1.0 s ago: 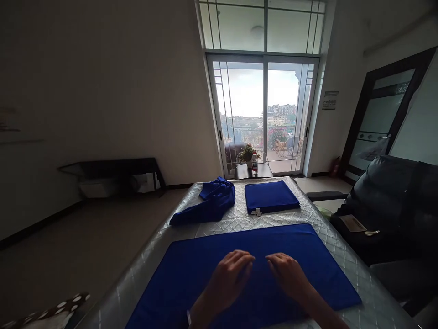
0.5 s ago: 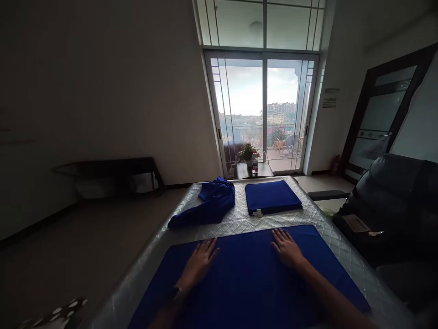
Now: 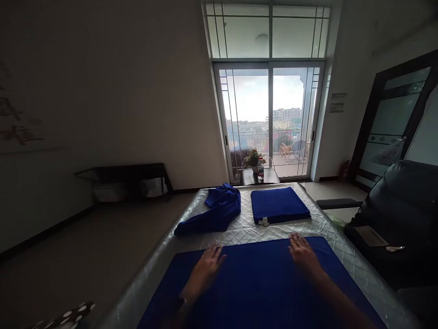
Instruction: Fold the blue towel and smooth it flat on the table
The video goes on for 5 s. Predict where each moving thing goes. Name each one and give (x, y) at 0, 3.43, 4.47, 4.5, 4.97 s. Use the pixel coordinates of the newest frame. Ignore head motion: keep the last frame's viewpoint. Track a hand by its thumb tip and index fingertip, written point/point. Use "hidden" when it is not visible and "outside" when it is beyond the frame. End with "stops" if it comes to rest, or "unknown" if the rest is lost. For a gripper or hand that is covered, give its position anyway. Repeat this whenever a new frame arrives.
left hand: (224, 259)/(224, 247) (227, 281)/(230, 261) (215, 255)/(216, 244) (221, 254)/(223, 243) (229, 260)/(229, 247)
right hand: (281, 249)/(281, 238) (274, 271)/(271, 254) (281, 247)/(279, 236) (281, 247)/(279, 236) (280, 252)/(281, 240)

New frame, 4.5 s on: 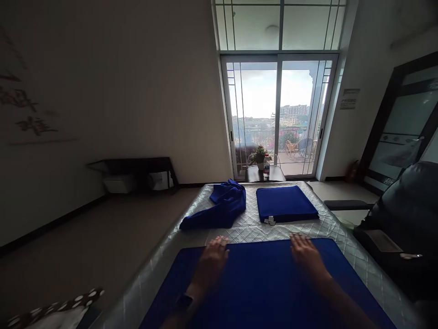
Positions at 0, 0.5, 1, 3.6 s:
left hand: (227, 251)/(229, 240) (235, 258)/(235, 245) (194, 260)/(196, 250) (229, 258)/(231, 250)
right hand: (289, 248)/(287, 237) (288, 254)/(288, 241) (321, 250)/(319, 239) (290, 256)/(282, 246)

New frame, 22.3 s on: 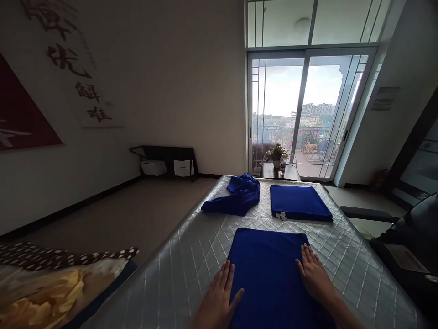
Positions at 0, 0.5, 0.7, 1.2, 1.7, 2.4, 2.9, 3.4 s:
left hand: (241, 292)/(232, 265) (307, 280)/(298, 255) (291, 269)/(284, 248) (247, 258)/(239, 242) (247, 259)/(241, 243) (312, 256)/(306, 241) (253, 237)/(247, 227) (245, 234)/(243, 226)
right hand: (297, 260)/(301, 247) (299, 264)/(300, 248) (299, 263)/(302, 248) (299, 262)/(302, 248) (295, 246)/(297, 235) (301, 250)/(299, 237) (299, 247)/(300, 236) (298, 247)/(300, 235)

